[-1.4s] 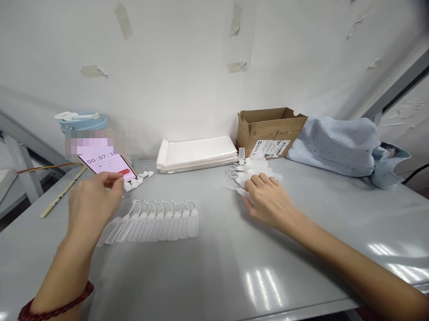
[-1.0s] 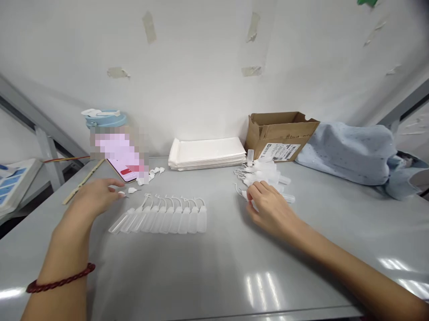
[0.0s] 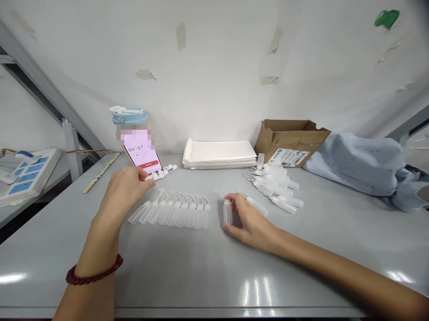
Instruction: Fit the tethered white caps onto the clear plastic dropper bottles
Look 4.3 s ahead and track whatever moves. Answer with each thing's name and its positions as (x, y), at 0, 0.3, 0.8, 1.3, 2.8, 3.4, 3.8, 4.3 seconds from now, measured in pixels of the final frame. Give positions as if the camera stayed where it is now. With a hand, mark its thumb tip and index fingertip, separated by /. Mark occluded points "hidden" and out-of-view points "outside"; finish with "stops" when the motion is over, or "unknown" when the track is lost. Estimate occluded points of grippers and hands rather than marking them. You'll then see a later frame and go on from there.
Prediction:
clear plastic dropper bottle: (228, 213) (255, 211) (252, 222) (251, 222) (250, 226) (254, 222) (251, 223) (254, 214)
white needle-tip cap: (148, 178) (226, 194) (243, 213) (243, 218) (243, 224) (244, 220) (243, 219) (244, 211)
left hand: (153, 177)/(150, 183) (230, 196)/(229, 191) (245, 217)/(243, 211) (245, 222)/(248, 221) (243, 217)/(235, 240) (246, 223)/(244, 229) (246, 221)/(246, 229) (238, 205)/(236, 224)
right hand: (227, 225)/(225, 202) (259, 223)/(250, 202) (251, 229)/(242, 210) (253, 227)/(243, 215) (255, 231)/(243, 220) (251, 226)/(249, 195) (253, 224)/(242, 217) (253, 217)/(251, 211)

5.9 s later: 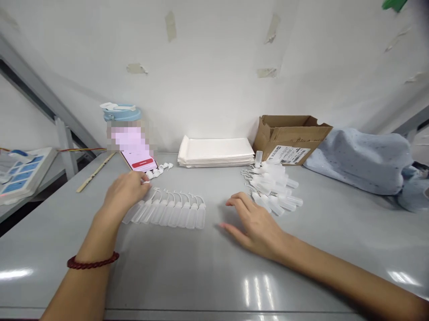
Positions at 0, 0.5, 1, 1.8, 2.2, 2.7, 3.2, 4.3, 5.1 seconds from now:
clear plastic dropper bottle: (200, 218) (200, 217) (238, 211) (237, 214) (235, 213) (243, 223) (242, 224) (244, 225) (238, 218)
white needle-tip cap: (160, 179) (173, 176) (219, 199) (227, 203) (231, 209) (234, 217) (233, 218) (233, 217) (229, 212)
left hand: (149, 181)/(148, 183) (181, 178)/(180, 170) (224, 200)/(222, 198) (229, 205)/(226, 202) (233, 215)/(232, 213) (236, 221)/(236, 219) (234, 225)/(239, 216) (234, 221)/(236, 228) (225, 204)/(225, 219)
right hand: (224, 222)/(225, 206) (198, 233)/(200, 206) (242, 225)/(232, 199) (250, 229)/(232, 203) (244, 221)/(230, 211) (246, 234)/(235, 221) (243, 234)/(236, 223) (245, 235)/(234, 221) (237, 223)/(224, 209)

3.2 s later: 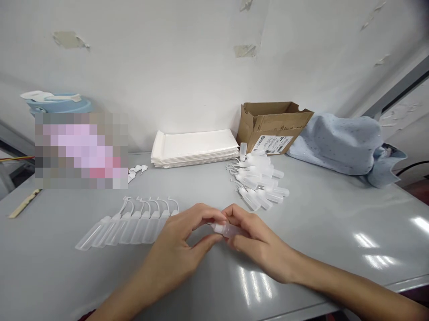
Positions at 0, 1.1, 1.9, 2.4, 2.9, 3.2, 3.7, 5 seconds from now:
clear plastic dropper bottle: (230, 231) (232, 230) (225, 224) (234, 225) (232, 227) (232, 224) (241, 195) hidden
clear plastic dropper bottle: (174, 213) (174, 213) (174, 213) (174, 213) (174, 213) (174, 213) (174, 213) (187, 221)
left hand: (221, 234)/(226, 223) (221, 228)/(223, 235) (209, 210)/(211, 227) (219, 229)/(223, 229) (220, 226)/(216, 248) (218, 224)/(222, 231) (136, 177)/(137, 178) (176, 182)/(175, 178)
right hand: (232, 242)/(224, 230) (234, 241)/(221, 229) (224, 230)/(209, 216) (224, 225)/(222, 222) (224, 233)/(223, 221) (222, 223)/(224, 221) (245, 202)/(243, 204) (191, 235)/(182, 209)

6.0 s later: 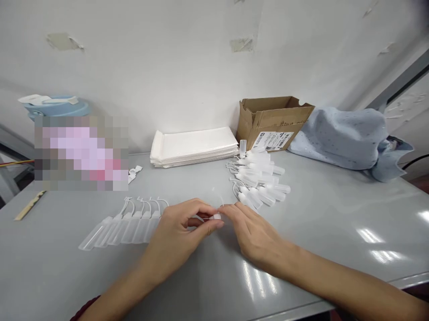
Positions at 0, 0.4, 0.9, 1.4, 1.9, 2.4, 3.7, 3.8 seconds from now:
clear plastic dropper bottle: (223, 217) (232, 222) (227, 223) (231, 230) (237, 235) (239, 238) (247, 208) (247, 208)
white needle-tip cap: (217, 217) (222, 219) (219, 217) (223, 226) (226, 229) (226, 234) (239, 197) (239, 197)
left hand: (221, 221)/(222, 221) (223, 222)/(229, 224) (223, 217)/(222, 219) (225, 228)/(231, 229) (224, 234)/(230, 234) (226, 236)/(224, 250) (133, 176)/(141, 168) (135, 178)/(144, 170)
right hand: (230, 225)/(217, 217) (231, 235)/(222, 223) (228, 216)/(225, 222) (229, 214)/(230, 223) (232, 213)/(237, 215) (229, 214)/(233, 218) (248, 189)/(257, 192) (246, 188)/(257, 191)

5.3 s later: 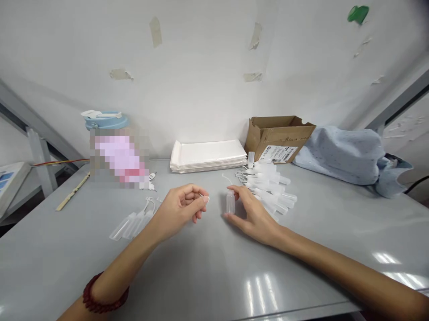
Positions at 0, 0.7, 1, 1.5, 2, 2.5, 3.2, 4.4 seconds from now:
clear plastic dropper bottle: (231, 203) (236, 219) (237, 220) (237, 222) (238, 222) (238, 222) (240, 214) (260, 197)
white needle-tip cap: (206, 199) (226, 214) (227, 216) (226, 218) (228, 219) (227, 219) (227, 214) hidden
left hand: (210, 197)/(209, 200) (228, 213)/(229, 216) (225, 217)/(233, 218) (227, 214)/(220, 231) (228, 216)/(225, 226) (229, 218)/(223, 233) (229, 213)/(226, 229) (152, 185)/(156, 184)
right hand: (228, 214)/(226, 189) (237, 227)/(225, 210) (234, 228)/(226, 211) (235, 229)/(227, 215) (234, 230)/(229, 216) (234, 229)/(231, 214) (237, 215)/(227, 218) (254, 189)/(252, 186)

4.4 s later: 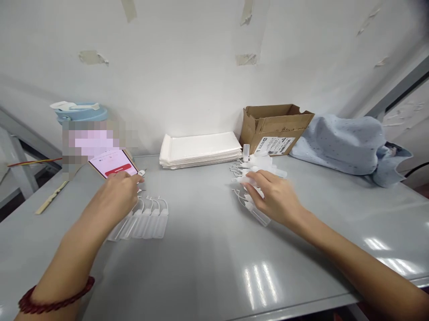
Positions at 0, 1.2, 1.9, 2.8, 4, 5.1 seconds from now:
clear plastic dropper bottle: (161, 225) (159, 225) (215, 209) (219, 206) (226, 219) (230, 214)
white needle-tip cap: hidden (160, 171) (195, 191) (211, 206) (218, 219) (218, 217)
left hand: (140, 183)/(145, 181) (165, 171)/(159, 178) (197, 187)/(195, 197) (214, 208)/(212, 210) (222, 221)/(220, 225) (217, 224)/(220, 225)
right hand: (248, 184)/(247, 180) (157, 240)/(166, 214) (222, 219)/(210, 194) (236, 215)/(213, 203) (235, 224)/(215, 217) (237, 223)/(221, 186)

